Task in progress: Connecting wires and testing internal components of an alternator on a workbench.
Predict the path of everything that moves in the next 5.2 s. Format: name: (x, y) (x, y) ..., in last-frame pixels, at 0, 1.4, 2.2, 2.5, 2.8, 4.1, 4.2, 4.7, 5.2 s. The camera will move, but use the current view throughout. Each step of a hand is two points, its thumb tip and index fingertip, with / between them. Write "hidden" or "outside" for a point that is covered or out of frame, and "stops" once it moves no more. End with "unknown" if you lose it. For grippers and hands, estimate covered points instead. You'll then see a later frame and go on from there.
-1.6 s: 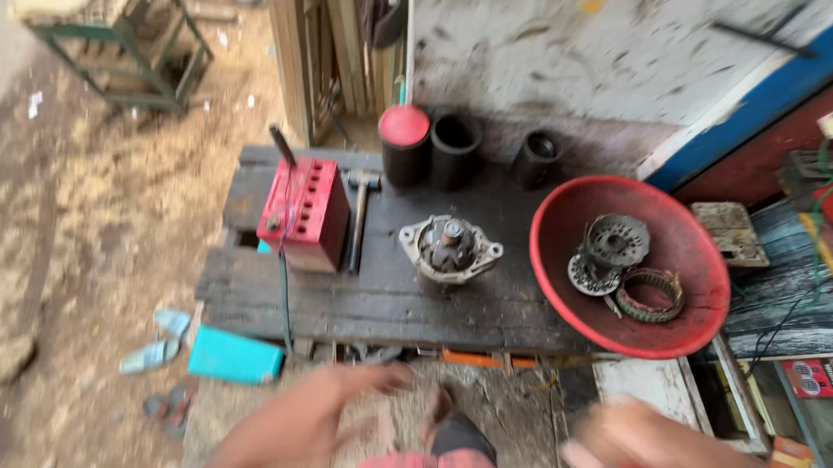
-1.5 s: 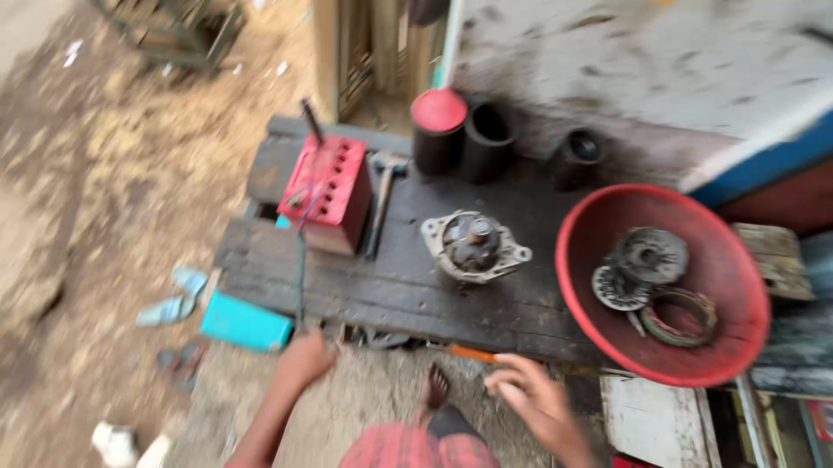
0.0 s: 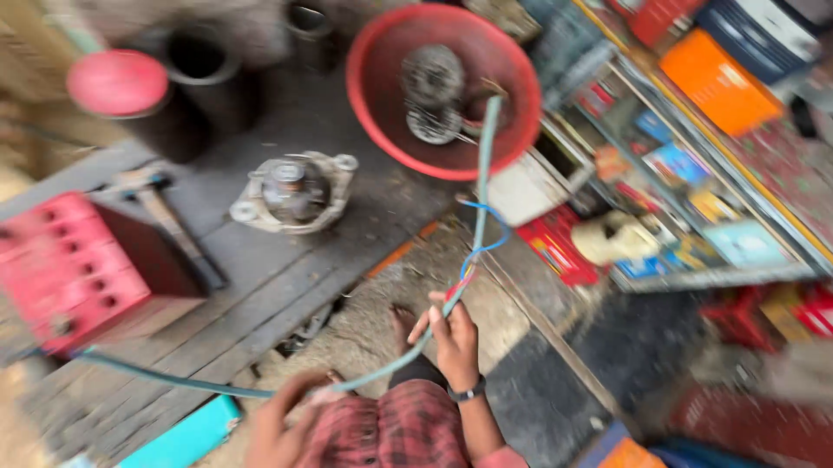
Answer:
grey-green cable with red and blue leads: (371, 377) (279, 224) (316, 206) (320, 193) (321, 232) (243, 250) (241, 249) (231, 230) (231, 228)
left hand: (316, 390)/(314, 373) (315, 239)/(324, 236) (302, 202)/(278, 184) (302, 202)/(301, 195) (304, 233)/(304, 236) (293, 210)/(288, 203) (306, 211)/(303, 205) (329, 208)/(327, 203) (281, 198)/(263, 192)
right hand: (438, 309)/(434, 296) (389, 162)/(379, 167) (377, 187)/(368, 194) (386, 184)/(375, 184) (351, 191)/(347, 193) (334, 184)/(333, 179) (333, 184)/(334, 181) (330, 206)/(323, 197) (357, 170)/(350, 170)

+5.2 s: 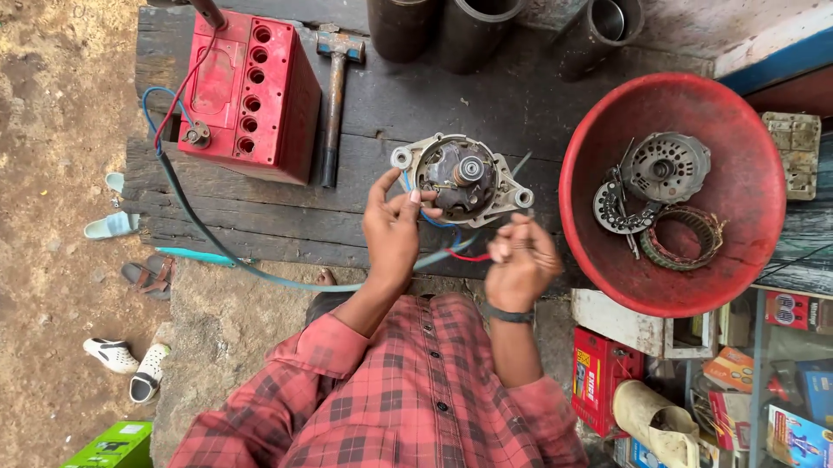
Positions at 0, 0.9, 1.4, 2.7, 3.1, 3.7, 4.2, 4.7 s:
grey-green cable with red and blue leads: (345, 289) (351, 291) (369, 295) (372, 300) stops
left hand: (422, 193)/(411, 171) (445, 200)/(448, 184) (445, 202)/(445, 193) (441, 204)/(439, 203) stops
right hand: (516, 224)/(510, 217) (487, 205)/(489, 196) (488, 203)/(489, 194) (489, 201)/(488, 196) (480, 206)/(479, 201) (488, 200)/(489, 193) stops

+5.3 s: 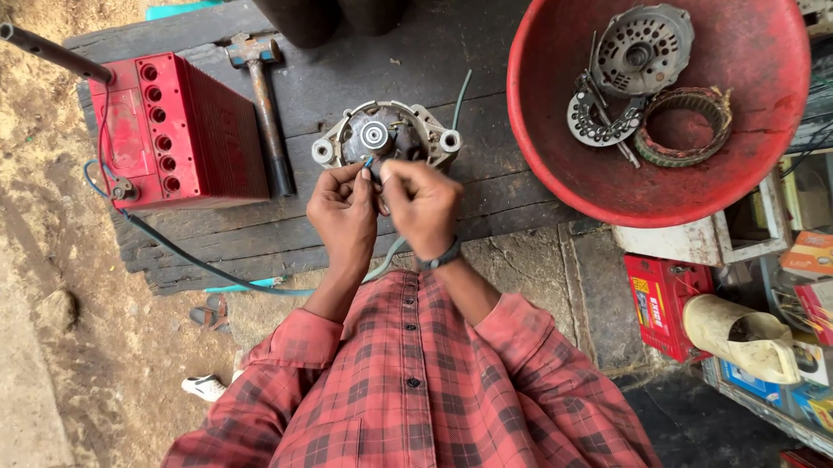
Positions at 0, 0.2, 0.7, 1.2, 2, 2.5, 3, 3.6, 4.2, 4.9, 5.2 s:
grey-green cable with red and blue leads: (312, 292) (310, 292) (313, 290) (315, 289) (313, 290) (314, 289) (314, 285) (314, 277) (284, 290) (266, 301) (269, 292)
left hand: (365, 172)/(365, 172) (366, 168)/(366, 168) (359, 158)/(361, 155) (359, 160)/(364, 157) (358, 161)/(364, 159) (358, 161)/(363, 160) (357, 160)/(363, 159) (343, 178)/(344, 174) (316, 245)/(326, 249) (276, 267)/(284, 274) (305, 258)/(311, 262)
right hand: (395, 167)/(393, 162) (404, 171)/(403, 166) (413, 160)/(414, 155) (397, 166)/(397, 161) (410, 154)/(406, 148) (407, 153)/(405, 148) (406, 151)/(403, 147) (411, 197)/(410, 194) (425, 237)/(419, 244) (488, 285)/(472, 293) (497, 272)/(490, 266)

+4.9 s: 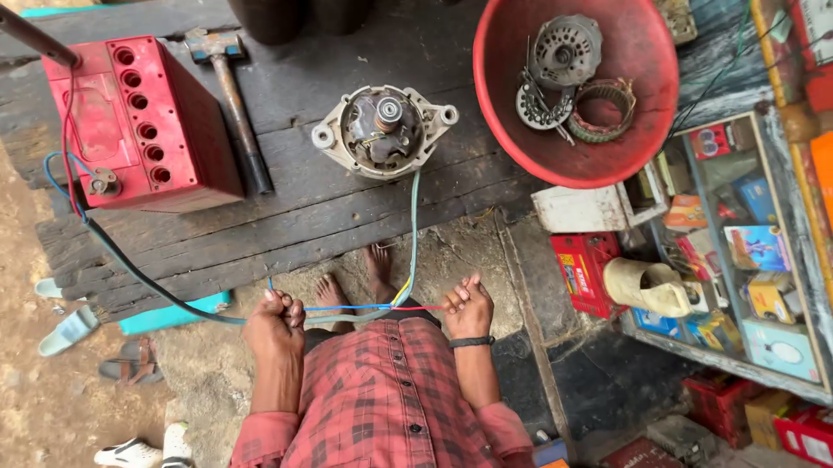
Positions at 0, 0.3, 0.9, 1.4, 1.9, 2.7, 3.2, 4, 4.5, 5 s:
grey-green cable with red and blue leads: (267, 322) (276, 309) (267, 286) (302, 261) (304, 265) (295, 264) (285, 288) (289, 289) (289, 293) (280, 296)
alternator housing with rotor: (384, 130) (384, 130) (369, 113) (370, 132) (380, 146) outside outside stops
copper-wound stator ring: (600, 110) (600, 110) (600, 110) (600, 110) (600, 110) (600, 110) (601, 108) (607, 112) (550, 127) (357, 135)
left hand: (270, 287)/(280, 293) (317, 268)/(322, 271) (300, 241)/(305, 241) (318, 165)/(327, 163) (326, 135)/(332, 119) (350, 58)/(360, 58) (334, 208)/(345, 217) (336, 256)/(346, 258) (343, 258)/(350, 256) (347, 260)/(349, 250)
right hand: (479, 274)/(466, 283) (488, 260)/(479, 256) (411, 121)/(411, 84) (408, 124)/(399, 103) (416, 122)/(398, 110) (461, 8)/(438, 4) (628, 95)/(629, 91) (632, 116)/(636, 119) (575, 132)/(577, 126) (385, 132)/(382, 126)

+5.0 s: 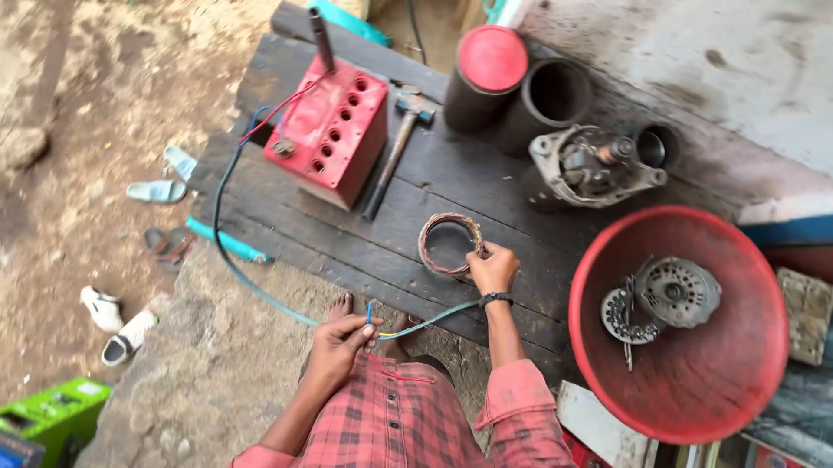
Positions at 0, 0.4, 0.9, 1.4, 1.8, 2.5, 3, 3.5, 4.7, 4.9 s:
grey-green cable with red and blue leads: (302, 319) (314, 314) (353, 305) (323, 295) (297, 276) (278, 271) (276, 276) (284, 261) (250, 239) (250, 235)
left hand: (371, 329)/(379, 322) (384, 309)/(391, 305) (432, 280)/(441, 277) (436, 279)/(445, 280) (417, 273)/(425, 277) (349, 236)/(355, 247) (348, 243)/(352, 254) (395, 231)/(401, 238) (400, 238)/(413, 227) (401, 235)/(414, 225)
right hand: (472, 253)/(473, 246) (474, 253)/(479, 240) (511, 372)/(500, 359) (480, 369)/(470, 364) (459, 327)/(450, 321) (475, 369)/(471, 367) (466, 371)/(463, 369) (471, 315)/(460, 312) (475, 261)/(477, 259) (466, 246)/(469, 243)

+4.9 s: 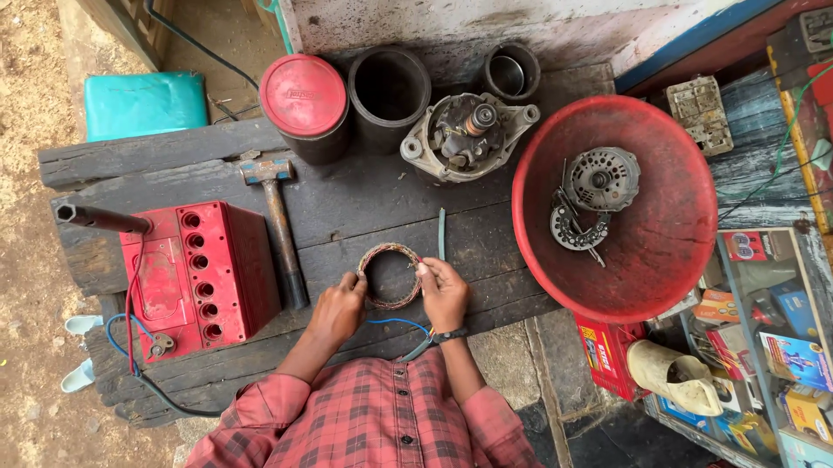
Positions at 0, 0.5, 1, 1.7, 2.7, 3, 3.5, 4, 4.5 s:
grey-green cable with red and blue leads: (219, 413) (230, 409) (230, 411) (233, 408) stops
left hand: (357, 297)/(363, 278) (357, 306)/(365, 276) (352, 288)/(346, 280) (352, 287)/(347, 280) (355, 289)/(350, 284) stops
right hand: (423, 268)/(424, 261) (406, 260)/(407, 259) (403, 263)/(405, 263) (427, 275)/(428, 275) (429, 276)/(428, 272) (414, 268)/(416, 264) (416, 272)/(418, 268) (416, 276)/(415, 273) (430, 275)/(427, 274)

